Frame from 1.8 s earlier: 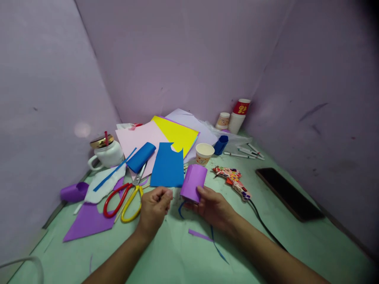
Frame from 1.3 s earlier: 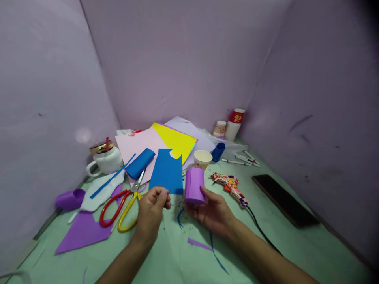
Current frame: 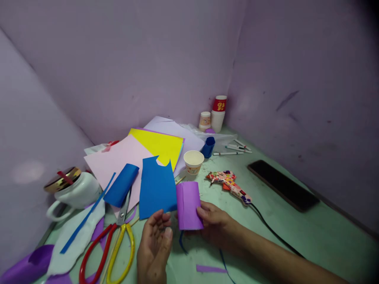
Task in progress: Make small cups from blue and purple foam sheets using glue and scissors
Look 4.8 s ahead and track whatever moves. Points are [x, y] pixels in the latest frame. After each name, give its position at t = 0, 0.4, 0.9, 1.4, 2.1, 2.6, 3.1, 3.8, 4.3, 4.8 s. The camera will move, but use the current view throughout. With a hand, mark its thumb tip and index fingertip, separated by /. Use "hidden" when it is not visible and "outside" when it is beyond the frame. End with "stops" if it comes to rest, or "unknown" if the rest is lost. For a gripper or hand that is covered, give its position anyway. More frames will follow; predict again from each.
purple foam tube: [189, 206] [188, 202] [191, 198] [185, 212] [184, 211] [180, 216] [187, 223] [178, 221] [170, 168] [180, 221]
small cream paper cup: [193, 162] [193, 162] [193, 162] [193, 162] [193, 162] [193, 162] [193, 162] [193, 162] [193, 161] [208, 211]
left hand: [171, 225]/[162, 213] [182, 225]/[175, 215] [183, 226]/[172, 214] [181, 226]/[172, 216] [177, 220]/[174, 215] [183, 228]/[170, 208] [190, 235]/[178, 213] [191, 230]/[177, 212] [185, 175]/[173, 168] [193, 234]/[179, 214]
right hand: [196, 211]/[181, 207] [196, 202]/[181, 201] [195, 200]/[186, 198] [194, 226]/[181, 203] [190, 224]/[177, 204] [188, 230]/[175, 206] [185, 248]/[183, 204] [192, 234]/[188, 194] [200, 163]/[195, 159] [221, 231]/[217, 240]

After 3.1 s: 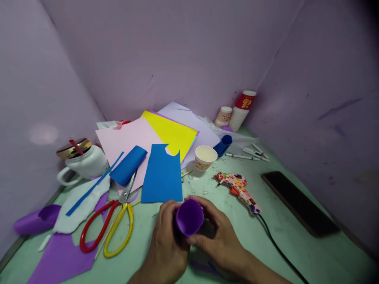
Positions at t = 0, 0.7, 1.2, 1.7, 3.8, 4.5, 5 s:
purple foam tube: [189, 218] [180, 213] [180, 159] [182, 214] [180, 217] [178, 217] [183, 219]
small cream paper cup: [205, 158] [205, 158] [206, 156] [215, 212] [207, 217] [208, 219] [213, 217]
left hand: [190, 230]/[180, 205] [192, 225]/[179, 204] [196, 170]/[183, 159] [194, 230]/[182, 207] [191, 241]/[183, 214] [194, 240]/[180, 214] [196, 243]/[184, 215]
right hand: [185, 243]/[189, 199] [197, 233]/[196, 190] [213, 160]/[208, 155] [226, 236]/[221, 244] [208, 243]/[201, 208] [211, 243]/[205, 210] [216, 243]/[204, 208]

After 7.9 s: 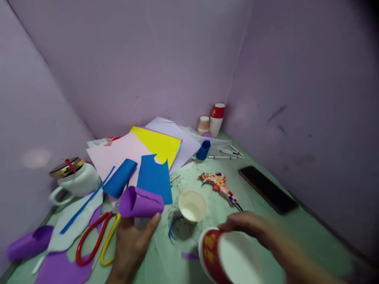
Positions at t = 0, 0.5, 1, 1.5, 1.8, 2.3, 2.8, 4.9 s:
purple foam tube: [141, 203] [151, 223] [182, 240] [152, 238] [160, 259] [168, 270] [170, 269] [151, 200]
red paper cup with gold print: [224, 256] [201, 260] [284, 249] [234, 264] [241, 271] [234, 282] outside [215, 110]
left hand: [157, 211]/[150, 205] [173, 240]/[164, 215] [183, 251]/[177, 226] [144, 257]/[145, 225] outside/[151, 241] outside/[157, 246] outside/[160, 247] [145, 203]/[143, 198]
right hand: outside/[229, 234] outside/[203, 239] outside/[262, 214] outside/[232, 244] outside/[238, 255] outside/[232, 275] outside/[227, 274] [218, 101]/[221, 105]

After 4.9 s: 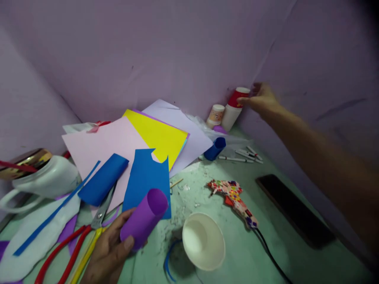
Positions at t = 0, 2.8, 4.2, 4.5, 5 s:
purple foam tube: [144, 219] hidden [196, 246] [181, 243] [197, 252]
red paper cup with gold print: [240, 98] [248, 100] stops
right hand: [249, 85]/[249, 91] [254, 126]/[264, 111] [205, 239]/[198, 229] [210, 231]/[200, 213] [201, 270]/[189, 225]

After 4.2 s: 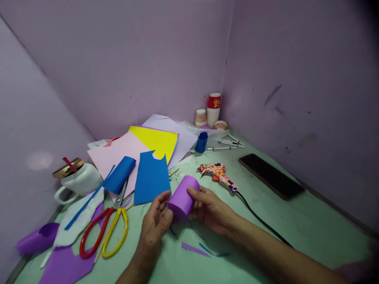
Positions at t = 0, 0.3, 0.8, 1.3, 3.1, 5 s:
purple foam tube: [184, 197] [174, 198] [184, 201] [183, 213] [188, 200] [191, 195]
scissors with red and yellow handles: [113, 218] [113, 218] [113, 218] [113, 218] [102, 223] hidden
left hand: [172, 206]/[169, 193] [166, 201]/[166, 193] [184, 220]/[170, 204] [175, 212]/[172, 205] [116, 215]/[120, 218] unknown
right hand: [186, 187]/[185, 189] [189, 183]/[188, 182] [182, 201]/[179, 189] [177, 224]/[173, 200] [184, 197]/[185, 194] [184, 202]/[185, 189]

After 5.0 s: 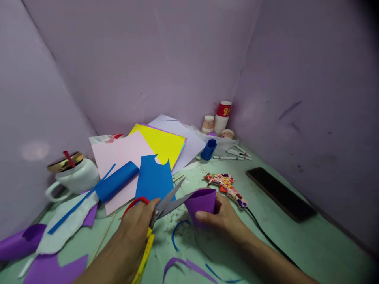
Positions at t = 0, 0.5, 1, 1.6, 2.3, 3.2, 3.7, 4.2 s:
purple foam tube: [201, 207] [198, 208] [199, 209] [200, 209] [199, 214] [197, 219] [196, 221] [196, 224]
scissors with red and yellow handles: hidden [155, 226] [155, 226] [155, 227] [156, 227] [159, 230] [162, 232] [164, 235]
right hand: [194, 215]/[194, 199] [193, 224]/[190, 204] [193, 223]/[190, 204] [192, 223]/[191, 205] [191, 228]/[189, 213] [189, 231]/[186, 221] [189, 232]/[184, 220] [190, 235]/[181, 222]

